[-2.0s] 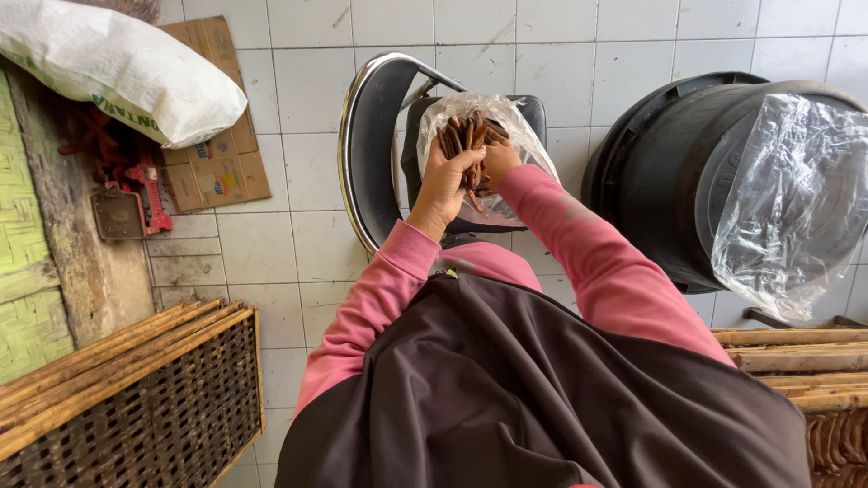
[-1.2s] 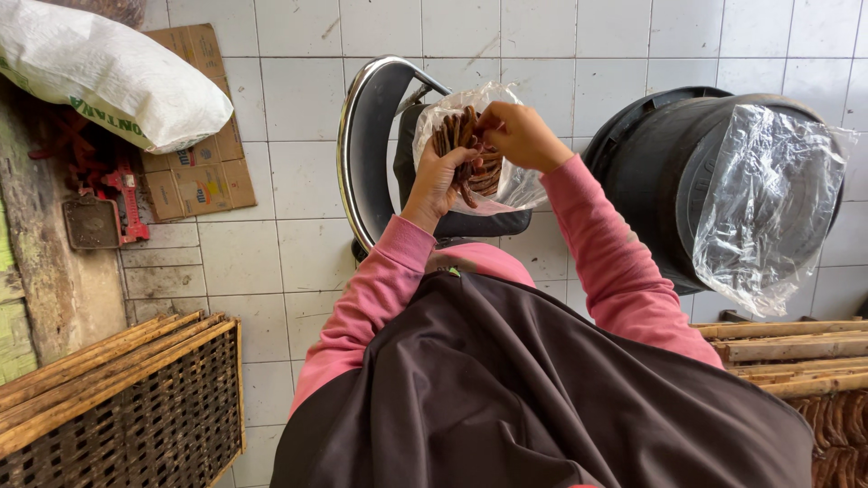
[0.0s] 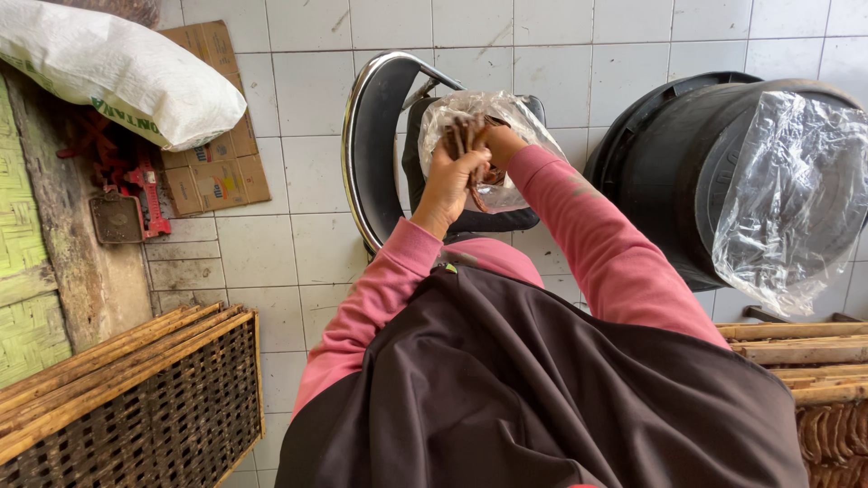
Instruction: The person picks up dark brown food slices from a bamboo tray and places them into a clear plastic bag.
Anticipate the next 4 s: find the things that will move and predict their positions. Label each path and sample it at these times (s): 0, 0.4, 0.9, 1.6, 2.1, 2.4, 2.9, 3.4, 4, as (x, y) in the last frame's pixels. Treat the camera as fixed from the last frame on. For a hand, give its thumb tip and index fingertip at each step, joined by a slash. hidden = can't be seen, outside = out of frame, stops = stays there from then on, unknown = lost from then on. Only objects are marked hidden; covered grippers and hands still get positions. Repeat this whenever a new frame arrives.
bunch of dark brown food slices: (462, 146) (467, 168) (463, 147) (449, 143) (448, 158) (449, 158) (449, 156) stops
left hand: (484, 155)/(472, 137) (486, 173)/(481, 161) (480, 149)/(474, 137) (461, 136)/(455, 125) (464, 158)/(460, 149) (464, 157)/(460, 153) (463, 155)/(458, 150) (462, 154)/(456, 148) (450, 142)/(455, 135)
right hand: (479, 154)/(476, 150) (499, 150)/(498, 150) (489, 155)/(489, 156) (476, 146)/(469, 132) (486, 147)/(481, 144) (493, 147)/(484, 146) (477, 139)/(473, 130) (488, 145)/(483, 140) (473, 157)/(463, 140)

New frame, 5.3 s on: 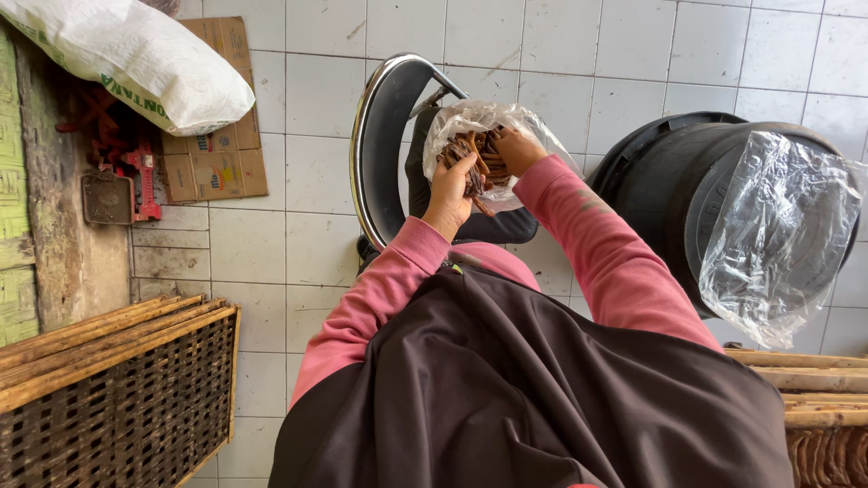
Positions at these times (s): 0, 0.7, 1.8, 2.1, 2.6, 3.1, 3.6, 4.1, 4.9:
left hand: (471, 153)/(468, 148) (479, 154)/(475, 144) (472, 156)/(468, 151) (473, 154)/(469, 149) (454, 139)/(465, 136) (465, 154)/(458, 142) stops
right hand: (510, 160)/(497, 151) (492, 150)/(490, 149) (495, 155)/(493, 149) (496, 154)/(490, 149) (476, 159)/(472, 141) (478, 157)/(471, 146) (493, 147)/(490, 140) (510, 134)/(506, 124) (485, 131)/(481, 137)

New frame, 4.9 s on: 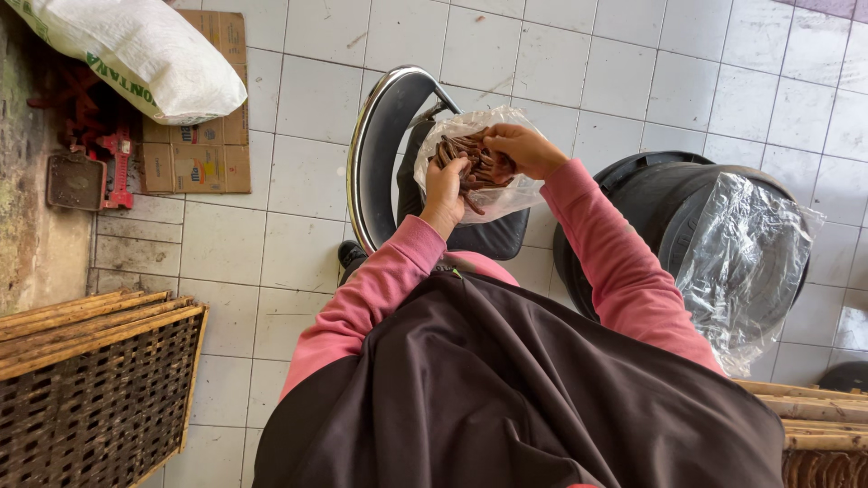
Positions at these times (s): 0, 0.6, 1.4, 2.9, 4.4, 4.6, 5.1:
right hand: (488, 139)/(484, 145) (497, 149)/(493, 146) (487, 146)/(488, 142) (503, 152)/(499, 146) (497, 135)/(495, 132) (502, 143)/(500, 138) (492, 157)/(483, 140)

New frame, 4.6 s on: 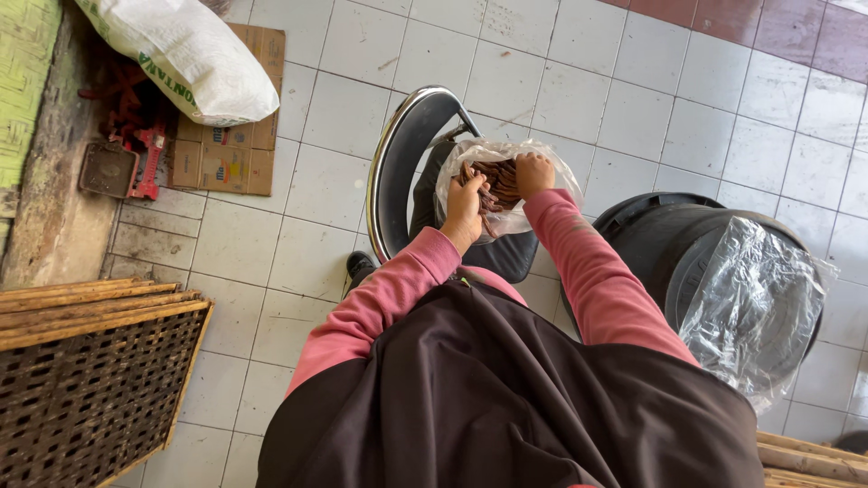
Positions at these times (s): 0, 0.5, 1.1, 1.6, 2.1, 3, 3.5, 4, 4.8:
bunch of dark brown food slices: (472, 180) (477, 180) (464, 167) (451, 156) (453, 163) (468, 174) (465, 177) (462, 176) (469, 175)
left hand: (481, 175)/(478, 172) (477, 174)/(483, 167) (473, 163)/(470, 156) (461, 152)/(459, 139) (460, 154)/(460, 147) (477, 174)/(474, 161) (485, 182)/(470, 166) (476, 177)/(463, 165) (474, 179)/(463, 161)
right hand: (522, 166)/(521, 161) (512, 178)/(505, 161) (530, 170)/(522, 165) (502, 158)/(502, 157) (487, 154)/(493, 147) (503, 159)/(502, 156) (494, 159)/(491, 163) (507, 167)/(504, 164) (493, 191)/(494, 178)

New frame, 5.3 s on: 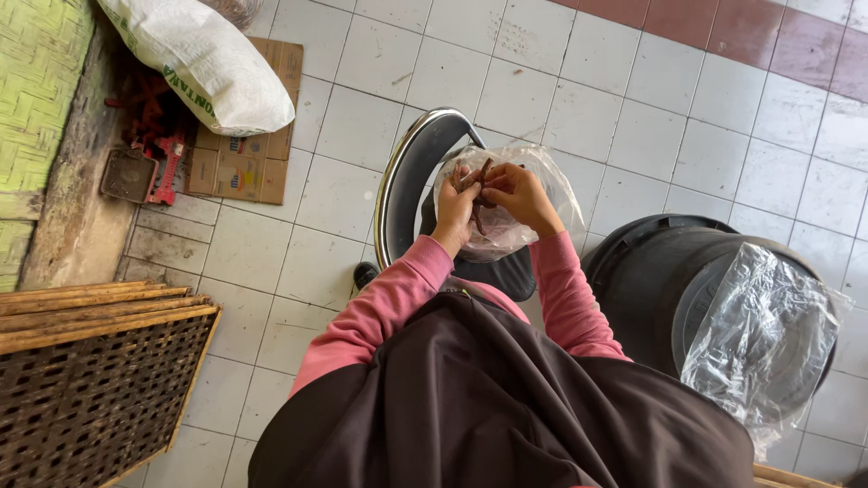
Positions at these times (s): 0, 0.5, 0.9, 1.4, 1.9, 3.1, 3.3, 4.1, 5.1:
bunch of dark brown food slices: (469, 182) (462, 182) (455, 178) (466, 172) (453, 171) (450, 170) (444, 170) (482, 169) (473, 162)
left hand: (476, 183)/(469, 169) (469, 178)/(463, 168) (469, 187)/(455, 161) (483, 175)/(467, 157) (467, 182)/(450, 154) (451, 168)/(446, 153) (445, 168)/(443, 154) (474, 166)/(485, 151) (474, 169)/(468, 156)
right hand: (487, 192)/(489, 180) (522, 198)/(511, 191) (494, 174)/(487, 168) (494, 190)/(495, 180) (495, 171)/(494, 162) (495, 182)/(495, 172) (486, 171)/(484, 169) (486, 193)/(492, 175) (504, 163)/(493, 161)

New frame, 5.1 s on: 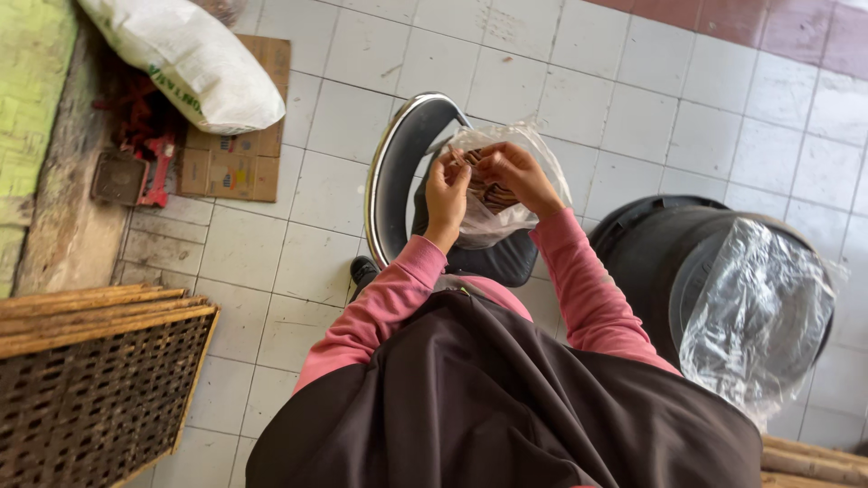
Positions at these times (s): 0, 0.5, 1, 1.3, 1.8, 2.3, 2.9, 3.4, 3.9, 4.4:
clear plastic bag of brown slices: (499, 184) (496, 187) (492, 189) (500, 186) (522, 187) (688, 278) stops
left hand: (467, 166)/(460, 152) (469, 165)/(464, 141) (456, 208)/(471, 189) (457, 199)/(472, 189) (495, 212)/(506, 216) (542, 328)/(567, 320) outside outside outside outside
right hand: (496, 158)/(485, 156) (486, 191)/(484, 179) (474, 184)/(477, 179) (482, 183)/(483, 177) (539, 207)/(546, 209) (547, 400)/(561, 398) outside outside outside outside

